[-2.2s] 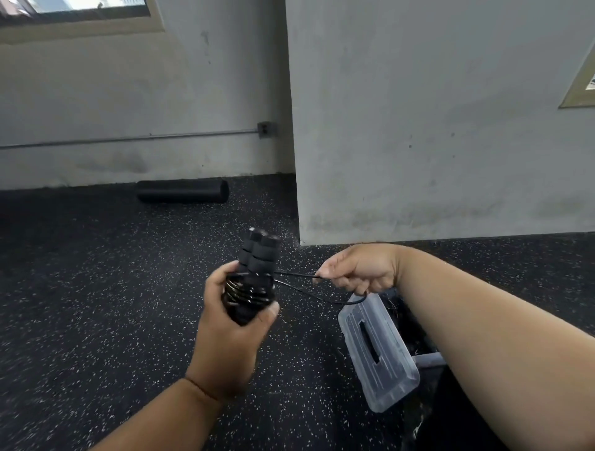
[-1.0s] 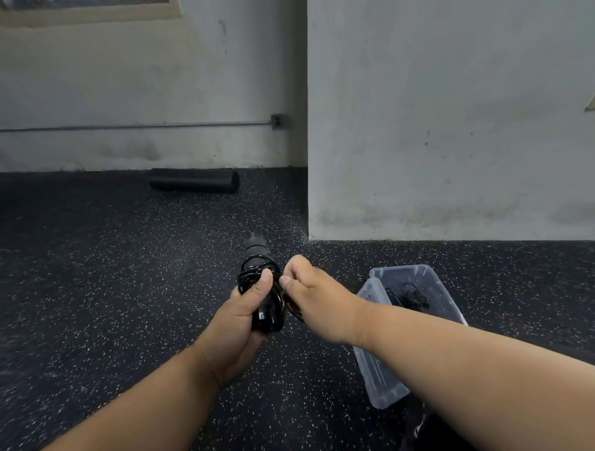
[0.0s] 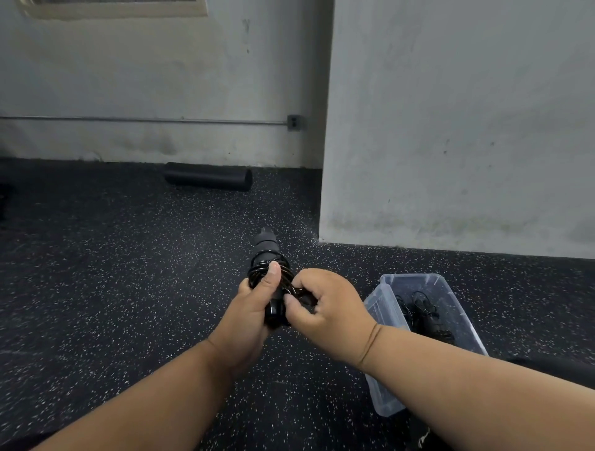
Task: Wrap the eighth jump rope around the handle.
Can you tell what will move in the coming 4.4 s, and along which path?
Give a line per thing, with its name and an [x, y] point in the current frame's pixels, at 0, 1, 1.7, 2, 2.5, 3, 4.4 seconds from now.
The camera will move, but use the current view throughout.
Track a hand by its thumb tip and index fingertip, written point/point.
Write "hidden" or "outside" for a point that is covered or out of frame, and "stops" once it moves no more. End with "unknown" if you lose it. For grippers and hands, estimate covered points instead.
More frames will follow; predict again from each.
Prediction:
black jump rope: [271, 279] [275, 281] [268, 273] [262, 268] [270, 287] [293, 294] [290, 299]
left hand: [276, 267]/[284, 271] [272, 260]/[301, 269] [274, 257]/[279, 268] [273, 257]/[279, 268] [279, 272]/[277, 274] [293, 295]/[302, 285] [286, 279]/[283, 250]
right hand: [286, 294]/[301, 304] [290, 289]/[286, 279] [267, 310]/[282, 290] [274, 299]/[280, 293] [313, 246]/[314, 253] [329, 240]/[322, 252] [302, 279]/[312, 291]

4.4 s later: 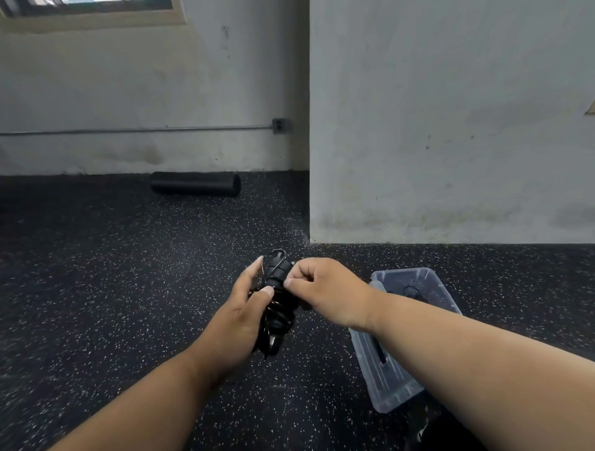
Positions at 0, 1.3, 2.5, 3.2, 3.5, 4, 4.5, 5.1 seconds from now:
black jump rope: [276, 303] [277, 309] [273, 308] [266, 307] [267, 306] [273, 323] [279, 323] [283, 348]
left hand: [271, 283]/[267, 254] [277, 289]/[277, 280] [261, 284]/[273, 280] [262, 289]/[265, 290] [268, 294]/[266, 293] [274, 295]/[278, 279] [299, 327]/[288, 285] [287, 362]/[287, 341]
right hand: [287, 282]/[298, 293] [283, 294]/[289, 294] [283, 279]/[285, 289] [279, 300]/[279, 298] [285, 307]/[285, 301] [285, 305]/[288, 303] [298, 299]/[285, 294] [303, 291]/[293, 286]

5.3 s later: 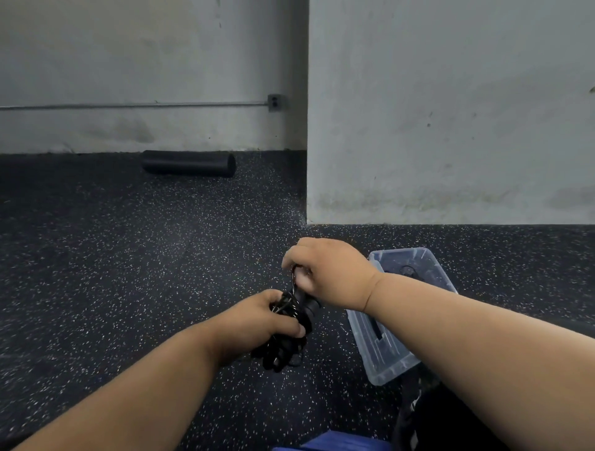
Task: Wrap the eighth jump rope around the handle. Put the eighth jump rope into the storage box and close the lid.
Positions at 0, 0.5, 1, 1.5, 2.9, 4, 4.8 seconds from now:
black jump rope: [289, 324] [299, 315] [307, 308] [354, 311] hidden hidden hidden
clear plastic storage box: [412, 272] [412, 272] [412, 272] [412, 272] [412, 272] [426, 272] [357, 257]
left hand: [302, 334]/[296, 314] [311, 334]/[301, 286] [322, 331]/[291, 257] [362, 339]/[330, 256] [347, 301]/[339, 277] [340, 300]/[337, 281] [312, 319]/[314, 324]
right hand: [298, 269]/[285, 267] [304, 269]/[299, 278] [320, 262]/[334, 280] [348, 292]/[359, 300] [421, 316]/[422, 323] [379, 307]/[389, 316] [354, 296]/[353, 296]

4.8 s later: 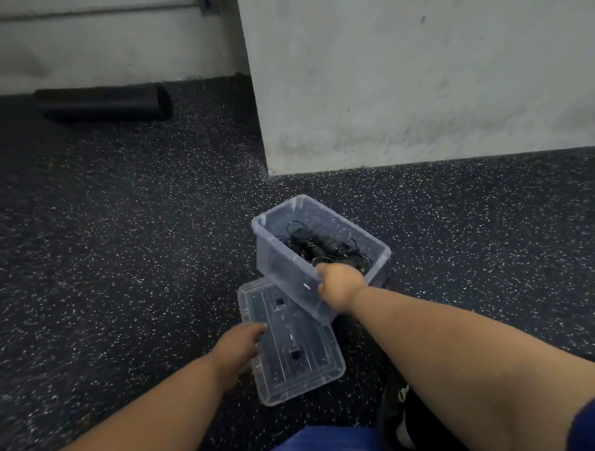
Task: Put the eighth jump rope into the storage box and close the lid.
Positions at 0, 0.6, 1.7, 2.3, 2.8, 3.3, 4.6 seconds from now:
clear plastic storage box: [319, 256] [189, 316] [193, 303] [190, 301] [194, 313] [191, 338] [198, 319]
clear lid with black handle: [291, 339] [291, 339] [293, 341] [295, 333] [342, 274] [217, 283] [210, 308]
left hand: [268, 328]/[272, 333] [198, 371]/[181, 351] [202, 365]/[185, 341] [198, 355]/[195, 339] [199, 360]/[197, 349] [121, 316]/[151, 317] [149, 344]/[131, 340]
right hand: [324, 284]/[323, 283] [261, 324]/[243, 325] [324, 336]/[325, 332] [321, 315]/[326, 317] [348, 270]/[356, 276] [236, 314]/[240, 307] [260, 305]/[275, 294]

